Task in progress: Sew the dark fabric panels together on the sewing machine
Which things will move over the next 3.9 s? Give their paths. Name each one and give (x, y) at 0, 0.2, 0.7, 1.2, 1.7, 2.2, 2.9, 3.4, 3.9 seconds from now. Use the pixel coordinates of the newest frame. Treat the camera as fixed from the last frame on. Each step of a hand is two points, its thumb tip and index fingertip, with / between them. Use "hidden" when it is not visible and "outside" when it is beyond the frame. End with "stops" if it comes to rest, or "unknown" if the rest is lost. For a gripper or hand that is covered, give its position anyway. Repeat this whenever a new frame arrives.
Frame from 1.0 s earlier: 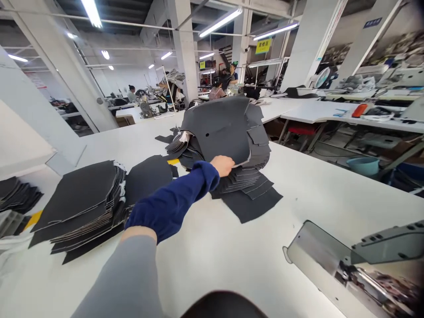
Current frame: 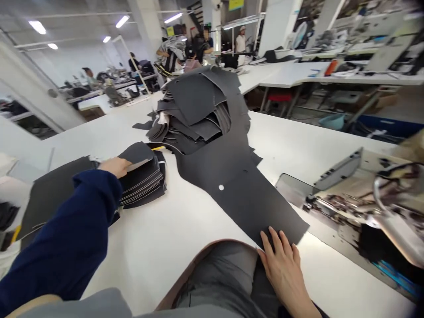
long dark fabric panel: (225, 172) (233, 173) (224, 168) (228, 170) (231, 170) (227, 166) stops
small grey-backed dark panel: (136, 157) (164, 153) (256, 203) (260, 213) (261, 213) (263, 194) (267, 187) stops
left hand: (131, 165)/(132, 166) (206, 172)/(205, 176) (291, 245)/(303, 234) (305, 235)/(300, 229) (305, 235)/(300, 231) (304, 208)/(301, 206) (309, 215)/(311, 208) (281, 230)/(297, 233) (293, 228)/(303, 230)
right hand: (263, 247)/(263, 233) (277, 265)/(265, 244) (280, 278)/(274, 273) (286, 277)/(276, 270) (288, 281)/(277, 275) (295, 248)/(284, 244) (300, 248)/(285, 241) (281, 249)/(281, 236) (265, 240)/(275, 229)

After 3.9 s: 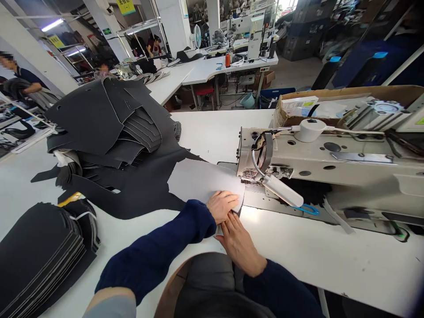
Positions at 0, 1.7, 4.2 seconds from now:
small grey-backed dark panel: (204, 184) (203, 168) hidden
right hand: (215, 234)/(220, 218) (228, 200)/(225, 192) unknown

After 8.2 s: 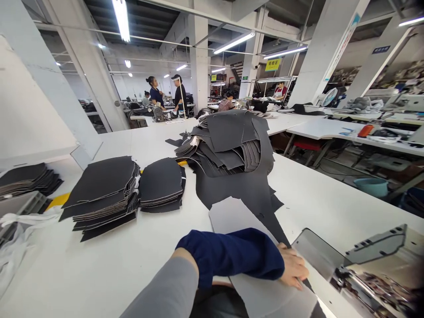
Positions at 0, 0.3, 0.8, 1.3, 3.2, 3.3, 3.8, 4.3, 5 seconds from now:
long dark fabric panel: (238, 190) (237, 191) (233, 191) (230, 190) (235, 196) (233, 196) (234, 196) (238, 197) (238, 198)
grey-backed dark fabric panel: (255, 252) (264, 257) (262, 251) (256, 246) (273, 235) (271, 234) (272, 231) (275, 236) (278, 236)
left hand: (301, 291)/(298, 280) outside (317, 296)/(316, 293) (309, 278)/(308, 280) unknown

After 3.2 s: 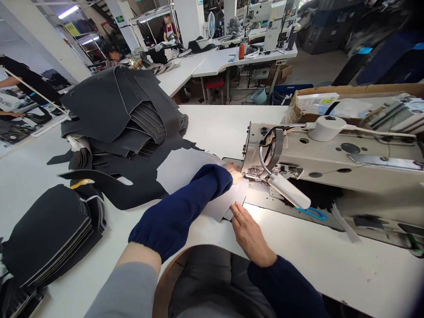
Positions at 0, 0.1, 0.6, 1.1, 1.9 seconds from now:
right hand: (237, 221)/(231, 218) (237, 220)/(232, 218) (238, 220)/(232, 219) (228, 234)/(227, 223) (218, 220)/(221, 210)

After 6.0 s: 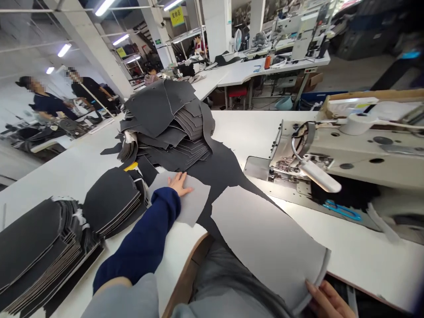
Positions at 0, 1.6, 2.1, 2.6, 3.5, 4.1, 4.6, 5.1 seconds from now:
small grey-backed dark panel: (182, 196) (258, 267) (180, 214) (183, 194) (182, 192) (191, 206) (227, 187) (232, 193)
long dark fabric panel: hidden hidden hidden hidden (153, 102) (187, 145) (192, 155) (194, 164)
left hand: (194, 188)/(188, 173) (265, 230)/(246, 230) (171, 192)/(174, 189) (194, 181)/(193, 179) (193, 179)/(193, 178) (206, 182)/(203, 185) (258, 184)/(256, 181) (265, 188)/(261, 185)

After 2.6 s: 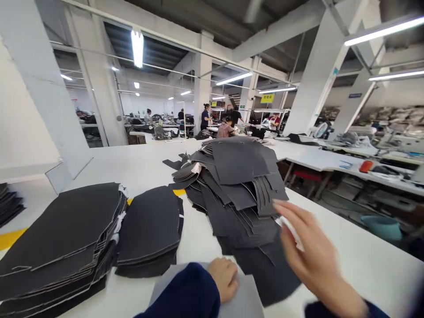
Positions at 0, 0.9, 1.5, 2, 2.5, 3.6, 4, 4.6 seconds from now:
small grey-backed dark panel: (212, 292) (211, 284) outside outside outside outside outside outside
long dark fabric panel: hidden (240, 161) (256, 229) (258, 249) (261, 270) (259, 264) (264, 265) (268, 271)
left hand: (237, 285)/(236, 276) (236, 277)/(235, 274) outside outside outside outside outside outside
right hand: (278, 229)/(272, 210) (232, 175)/(229, 175) outside outside outside outside outside outside

